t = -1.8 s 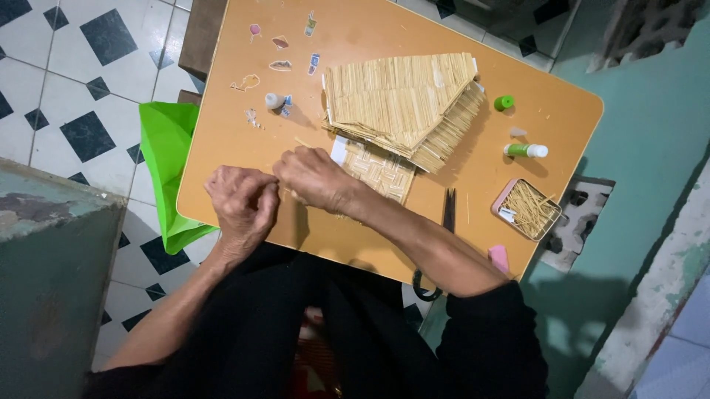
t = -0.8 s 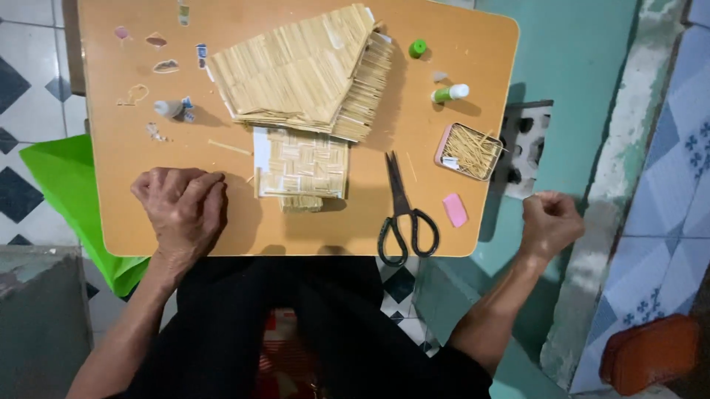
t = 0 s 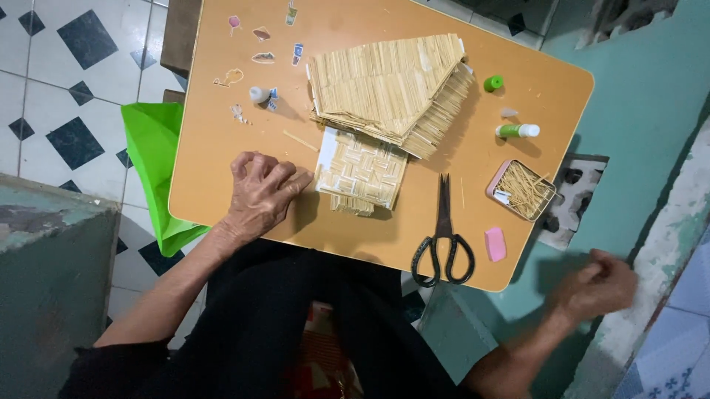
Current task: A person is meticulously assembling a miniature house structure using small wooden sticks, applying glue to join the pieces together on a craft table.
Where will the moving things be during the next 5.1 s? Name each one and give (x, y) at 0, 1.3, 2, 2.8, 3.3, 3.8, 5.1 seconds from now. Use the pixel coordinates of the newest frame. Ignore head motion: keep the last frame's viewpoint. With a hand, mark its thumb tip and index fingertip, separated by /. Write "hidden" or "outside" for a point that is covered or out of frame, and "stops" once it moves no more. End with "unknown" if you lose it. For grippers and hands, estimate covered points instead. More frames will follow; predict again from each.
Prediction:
left hand: (295, 178)/(309, 175) (300, 193)/(293, 172) (279, 185)/(283, 175) (259, 184)/(275, 184) (281, 179)/(279, 185) (276, 169)/(274, 177) (292, 174)/(290, 176)
right hand: (598, 267)/(594, 252) (315, 174)/(313, 176) (309, 164)/(305, 167) (293, 167)/(300, 173) (299, 167)/(298, 168) (300, 163)/(299, 166) (434, 204)/(439, 209)

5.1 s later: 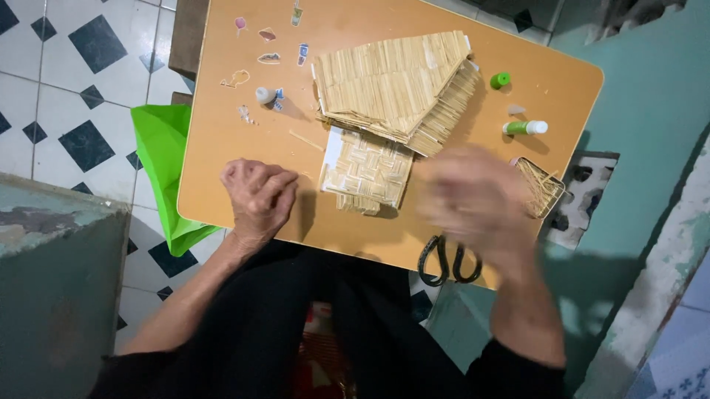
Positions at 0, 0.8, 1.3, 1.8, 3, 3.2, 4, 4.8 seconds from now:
narrow wooden stick strip: (306, 140) (306, 140) (306, 140) (306, 140) (307, 144) (306, 146) (301, 153) (298, 157)
left hand: (296, 176)/(294, 178) (290, 167)/(296, 172) (345, 209)/(350, 206) (445, 283)/(454, 258) (298, 142)/(302, 137) (309, 135)/(307, 142) (289, 155)/(289, 158) (449, 184)/(444, 191)
right hand: (438, 204)/(442, 210) (653, 263)/(662, 253) (537, 257)/(519, 249) (440, 288)/(453, 277) (556, 261)/(558, 257) (513, 242)/(519, 243) (557, 218)/(558, 220) (543, 183)/(544, 177)

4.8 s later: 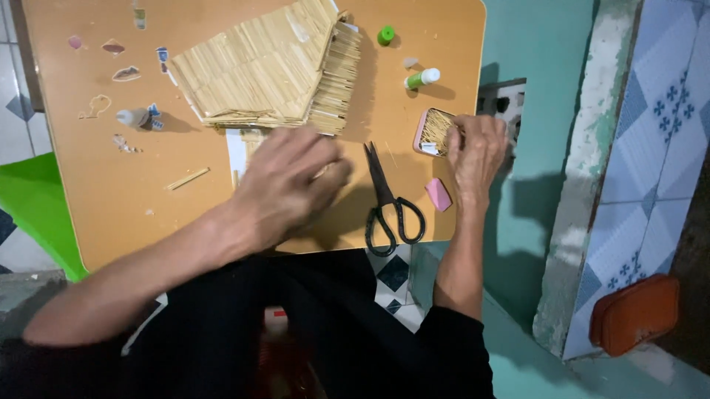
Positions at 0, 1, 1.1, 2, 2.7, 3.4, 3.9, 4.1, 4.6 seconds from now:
small bunch of thin wooden sticks: hidden hidden hidden outside outside hidden hidden hidden (329, 11)
left hand: (345, 163)/(342, 171) (397, 64)/(386, 75) (391, 59)/(382, 73) (431, 16)/outside outside outside outside (329, 21)/(323, 9) (331, 27)/(325, 39)
right hand: (456, 129)/(454, 123) (455, 132)/(454, 126) (458, 135)/(457, 128) (437, 16)/(443, 9) outside outside/(330, 3) outside/(332, 2) outside/(331, 2) outside/(364, 5)

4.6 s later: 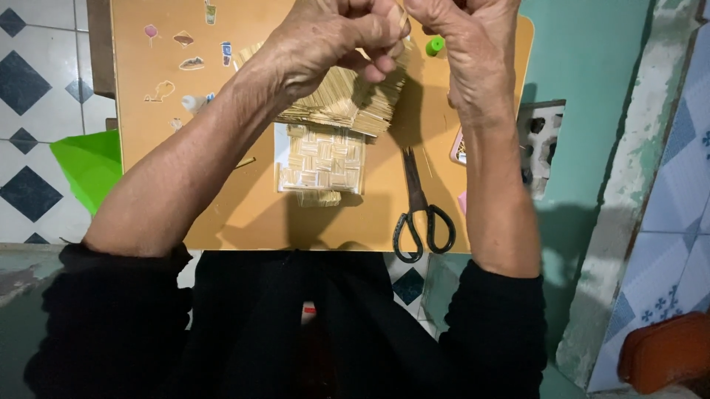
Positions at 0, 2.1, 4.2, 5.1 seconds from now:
pink plastic lid: (463, 203) (463, 203) (536, 9) (475, 14)
small bunch of thin wooden sticks: (404, 13) hidden outside (431, 13)
left hand: (404, 28)/(397, 39) outside (426, 8)/outside (414, 20)/(414, 34)
right hand: outside/(437, 10) (534, 149)/(535, 142) (543, 2)/outside (469, 23)/outside

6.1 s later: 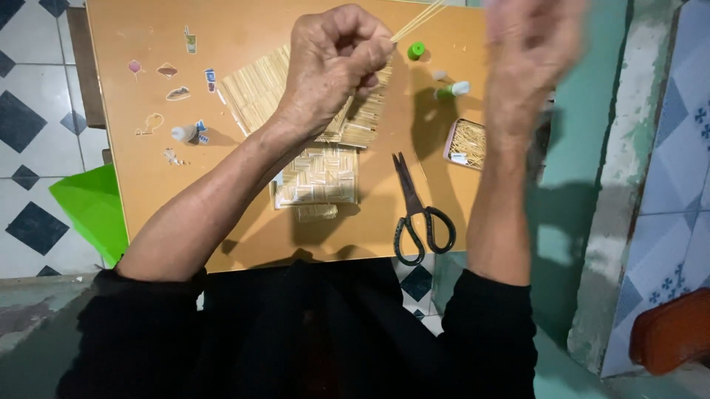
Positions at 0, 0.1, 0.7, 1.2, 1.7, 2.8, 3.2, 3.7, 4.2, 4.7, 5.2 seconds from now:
pink plastic lid: (498, 18) (435, 31) (464, 40) hidden hidden (471, 85) (476, 87) stops
green glue stick cap: (416, 51) (416, 51) (416, 51) (416, 51) (416, 51) (416, 51) (416, 51) (416, 51) (416, 51) (422, 45) (481, 186)
small bunch of thin wooden sticks: (416, 22) (430, 22) (402, 27) (412, 30) (416, 31) (399, 62) (402, 62) (406, 74) (397, 47) (385, 50) (389, 60)
left hand: (385, 35)/(384, 49) (395, 36)/(392, 48) (374, 38)/(375, 58) (374, 49)/(380, 60) (379, 47)/(385, 55) (364, 78)/(370, 85) (368, 78)/(373, 86) (380, 82)/(382, 91) (365, 68)/(373, 79) (353, 69)/(360, 75) (363, 79)/(364, 90)
right hand: outside (450, 27)/(462, 2) (463, 44)/(464, 48) (516, 7)/(515, 29) (484, 7)/(481, 15) (465, 88)/(491, 70) (492, 66)/(486, 55) (425, 52)/(428, 50) (432, 31)/(427, 25) (427, 45)/(424, 39) (487, 184)/(486, 184)

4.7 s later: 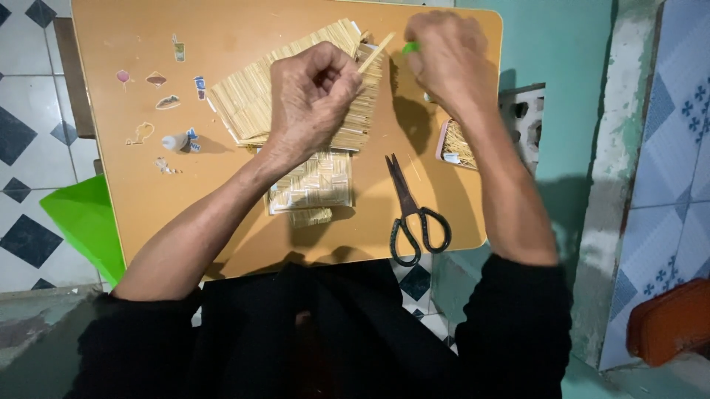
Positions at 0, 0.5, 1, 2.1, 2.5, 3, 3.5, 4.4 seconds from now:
green glue stick cap: (412, 48) (475, 185) (471, 181) stops
small bunch of thin wooden sticks: (375, 53) (379, 64) (383, 70) (385, 73) (387, 76) (386, 78) (390, 80) (385, 81)
left hand: (344, 73)/(351, 79) (354, 83)/(355, 94) (357, 88)/(358, 101) (358, 94)/(360, 104) (359, 96)/(363, 106) (357, 99)/(362, 108) stops
right hand: (417, 47)/(414, 41) (481, 183)/(480, 182) (462, 180)/(473, 176) (484, 161)/(480, 157) (470, 143)/(472, 141) (470, 145)/(468, 146) (444, 147)/(463, 118) (445, 82)/(453, 74)

